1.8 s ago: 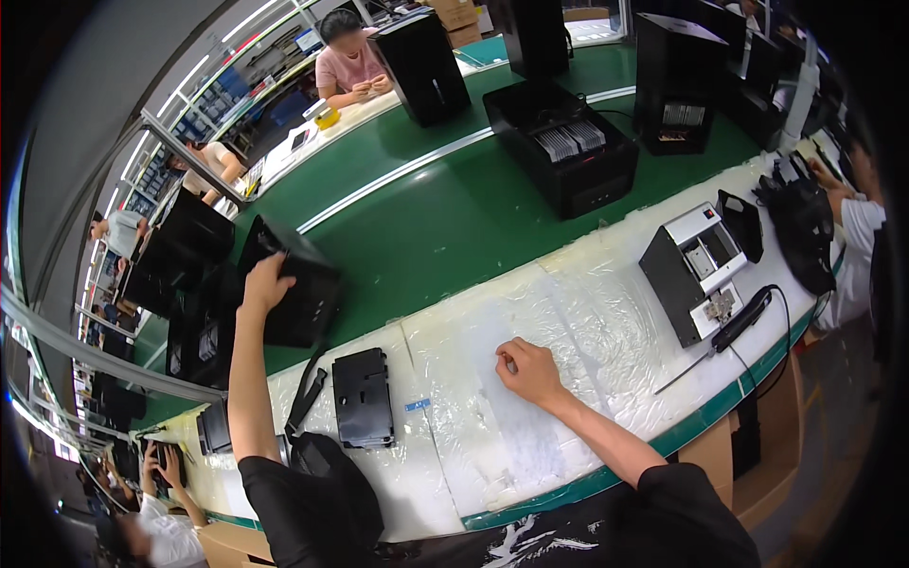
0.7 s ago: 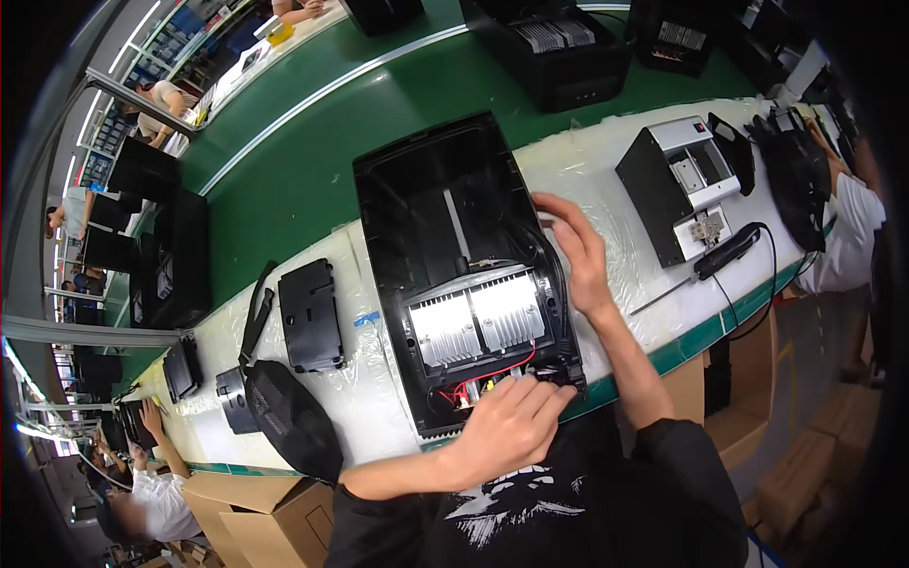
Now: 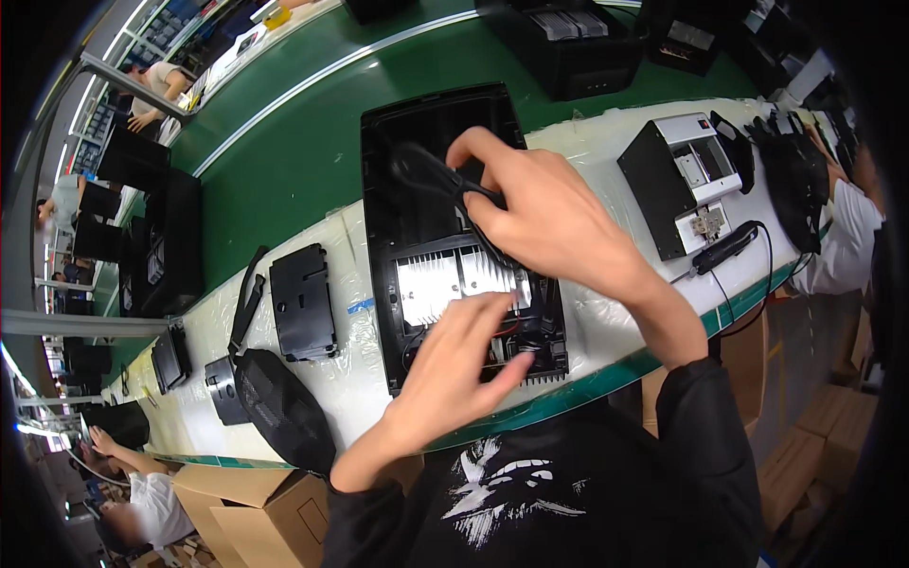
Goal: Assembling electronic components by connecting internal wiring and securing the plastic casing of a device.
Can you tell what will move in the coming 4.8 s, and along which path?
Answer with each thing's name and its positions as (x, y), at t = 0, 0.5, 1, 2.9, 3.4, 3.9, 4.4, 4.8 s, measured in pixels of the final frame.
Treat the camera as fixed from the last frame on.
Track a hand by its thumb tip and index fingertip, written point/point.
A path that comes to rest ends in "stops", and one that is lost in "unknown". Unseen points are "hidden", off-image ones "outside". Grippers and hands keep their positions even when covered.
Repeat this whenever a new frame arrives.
black plastic device casing with heat sinks: (460, 248) (455, 249) (461, 242) (461, 246) (462, 243) (478, 276) stops
bundled black power cord: (454, 187) (718, 317) (623, 373) (594, 367) (613, 377) (632, 387) stops
black plastic divider panel: (303, 301) (303, 301) (303, 301) (304, 297) (320, 242) (467, 202) (483, 234) (471, 238)
left hand: (530, 363)/(519, 307) (533, 367)/(536, 345) (554, 367)/(556, 337) (337, 304)/(276, 287) (372, 279)/(290, 226) (449, 299)/(455, 207) (376, 263)/(367, 217) (369, 254)/(373, 223)
right hand: (485, 203)/(471, 164) (721, 313)/(765, 265) (614, 358)/(627, 333) (574, 365)/(574, 325) (550, 349)/(564, 286) (609, 338)/(632, 248) (549, 257)/(564, 238) (527, 251)/(532, 240)

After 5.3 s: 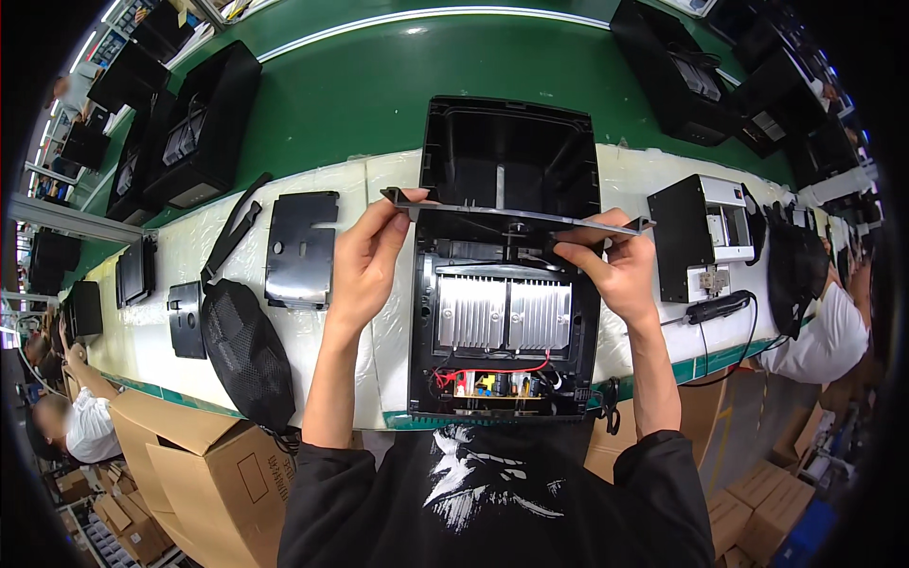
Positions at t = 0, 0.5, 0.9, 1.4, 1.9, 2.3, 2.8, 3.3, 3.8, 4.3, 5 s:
black electric screwdriver: (717, 307) (717, 307) (717, 307) (717, 307) (717, 307) (717, 307) (717, 307) (717, 307) (717, 307) (726, 313) (810, 363)
left hand: (404, 216)/(417, 191) (396, 219)/(409, 197) (393, 218)/(406, 196) (385, 226)/(392, 185) (492, 237)/(521, 219) (488, 243)/(529, 221) (487, 234)/(521, 217) (490, 236)/(507, 223) (477, 257)/(505, 234) (427, 254)/(455, 217) (405, 357)/(376, 289)
right hand: (563, 253)/(569, 240) (562, 242)/(580, 221) (557, 244)/(580, 217) (551, 253)/(606, 202) (558, 243)/(565, 230) (559, 243)/(568, 233) (554, 238)/(562, 229) (551, 239)/(554, 228) (722, 286)/(736, 284) (728, 302)/(724, 309) (826, 438)/(832, 366)

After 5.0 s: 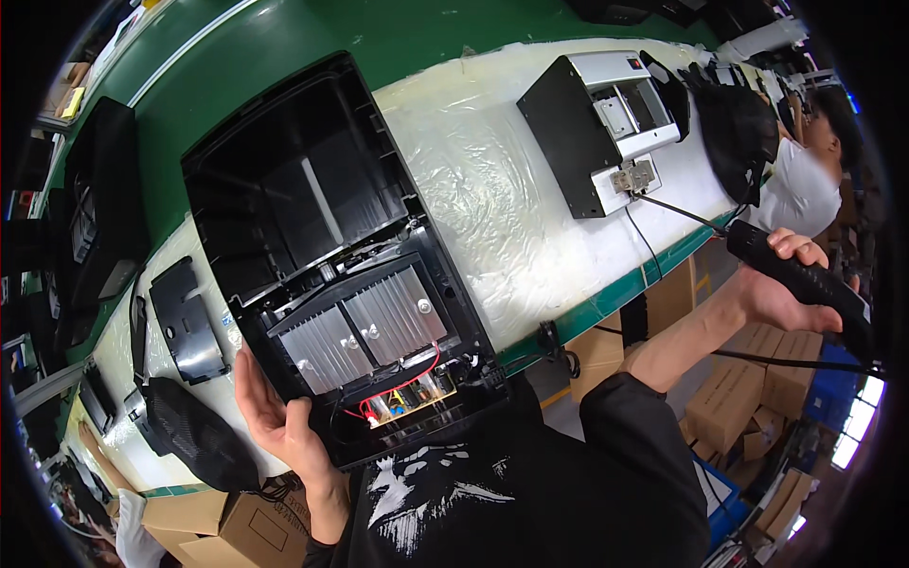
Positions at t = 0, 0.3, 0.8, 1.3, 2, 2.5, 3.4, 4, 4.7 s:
black plastic device casing with heat sinks: (341, 263) (361, 221) (367, 226) (367, 222) (368, 224) (367, 228) (370, 232) (369, 232) (364, 237)
black plastic divider panel: (327, 260) (352, 203) (342, 204) stops
black electric screwdriver: (795, 277) (804, 193) (798, 265) (771, 489) (681, 454) (677, 451) (687, 428) (690, 437) (798, 317)
left hand: (298, 402)/(241, 351) (310, 362)/(265, 305) (318, 349)/(286, 294) (313, 352)/(286, 297) (484, 324)/(523, 269) (482, 310)/(508, 283) (482, 294)/(504, 284) (470, 289)/(509, 274) (465, 286)/(518, 282)
right hand: (827, 354)/(821, 265) (858, 214)/(816, 116) (854, 190)/(820, 113) outside (592, 515)/(628, 501) (577, 486)/(620, 468) (651, 551)/(718, 447) outside/(724, 466) (829, 395)/(854, 293)

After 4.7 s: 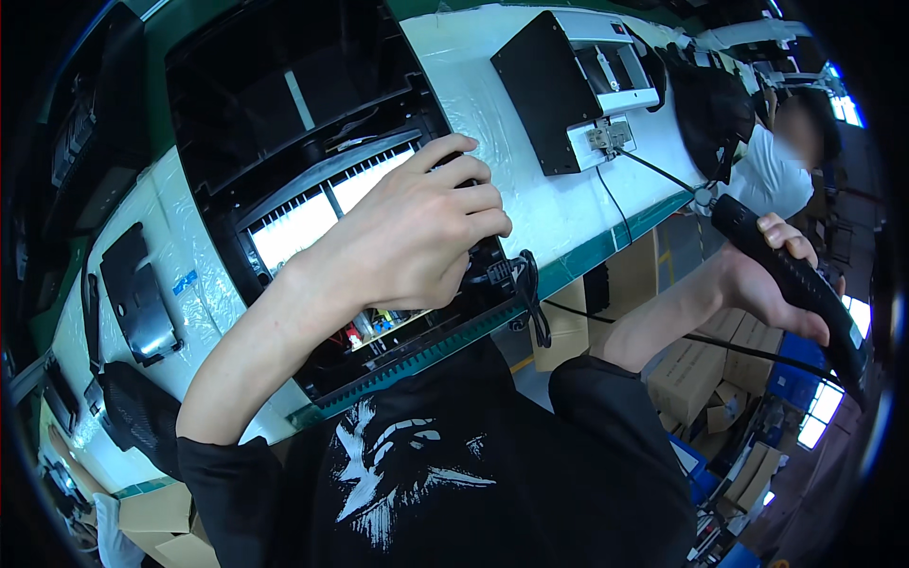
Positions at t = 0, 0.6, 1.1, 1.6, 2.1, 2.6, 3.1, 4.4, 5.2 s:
black plastic device casing with heat sinks: (330, 177) (325, 196) (337, 179) (358, 163) (343, 161) (340, 165) (329, 182) (332, 174) (363, 218)
bundled black power cord: (533, 295) (533, 295) (526, 311) (539, 327) (510, 340) hidden hidden (521, 318) (247, 342)
black plastic divider panel: (313, 135) (313, 135) (321, 126) (349, 112) (337, 109) (337, 111) (320, 120) (326, 139) (364, 230)
black electric screwdriver: (784, 270) (732, 51) (776, 176) outside (466, 528) (412, 516) (340, 527) (781, 393) (775, 265)
left hand: (439, 231)/(495, 228) (415, 188)/(463, 170) (359, 393)/(257, 318) (382, 333)/(284, 300) (375, 332)/(290, 297) (371, 336)/(290, 296) (366, 351)/(304, 301) (258, 298)/(219, 204) (395, 92)/(439, 115)

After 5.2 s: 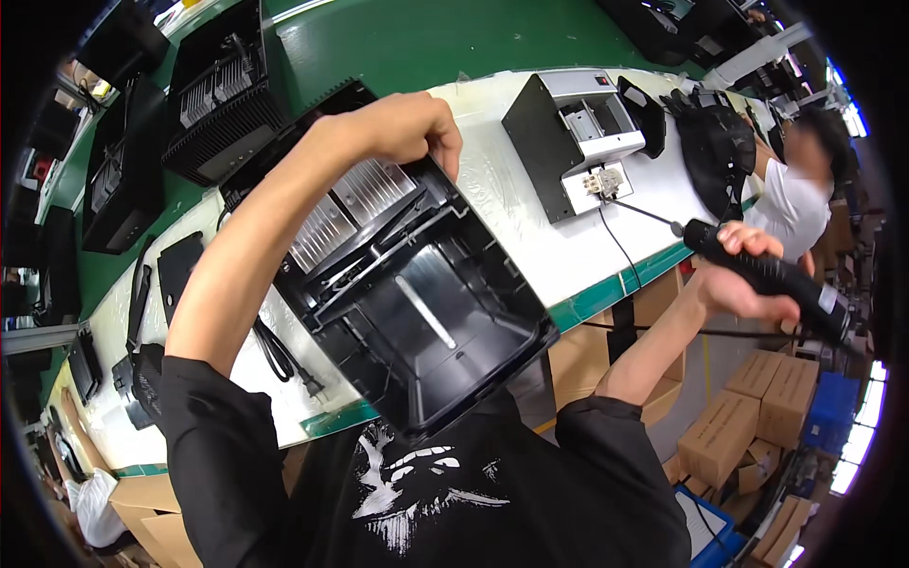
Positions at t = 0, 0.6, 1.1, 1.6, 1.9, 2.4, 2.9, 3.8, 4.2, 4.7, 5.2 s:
black plastic device casing with heat sinks: (386, 256) (369, 254) (361, 271) (352, 272) (356, 271) (363, 282) (362, 282) (360, 268) (351, 268) (356, 266) (359, 264)
bundled black power cord: (277, 352) (238, 276) stops
black plastic divider panel: (386, 266) (349, 285) (349, 285) (349, 285) (349, 285) (349, 285) (349, 285) (349, 285) (352, 287) (364, 286) (364, 286)
black electric screwdriver: (767, 273) (695, 111) (831, 321) (781, 302) (721, 307) (515, 230) (508, 244) (513, 217) (794, 265) (774, 257) (722, 80)
left hand: (411, 151)/(448, 170) (343, 328)/(279, 264) (322, 377)/(274, 291) (315, 378)/(264, 292) (312, 383)/(266, 297) (315, 397)/(267, 325) (314, 398)/(269, 323) (318, 383)/(273, 297) (312, 381)/(266, 294) stops
right hand: (794, 327)/(791, 234) (734, 74)/(704, 64) unknown

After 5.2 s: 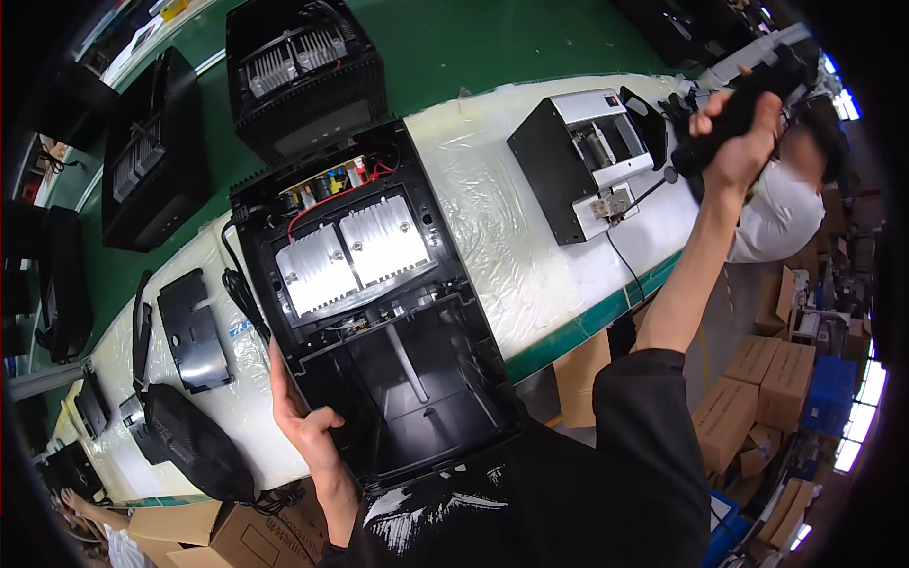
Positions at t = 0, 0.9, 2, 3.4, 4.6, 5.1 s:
black plastic device casing with heat sinks: (376, 301) (379, 314) (357, 319) (351, 340) (397, 254) (400, 254)
black plastic divider panel: (384, 322) (410, 314) (393, 337) (409, 329) (402, 266) (402, 271)
black electric screwdriver: (739, 114) (626, 310) (277, 389) (422, 463) (759, 220) (717, 155)
left hand: (333, 417)/(274, 338) (355, 395)/(316, 313) (351, 400)/(310, 316) (362, 404)/(312, 337) (334, 358)/(313, 329) (338, 353)/(315, 322)

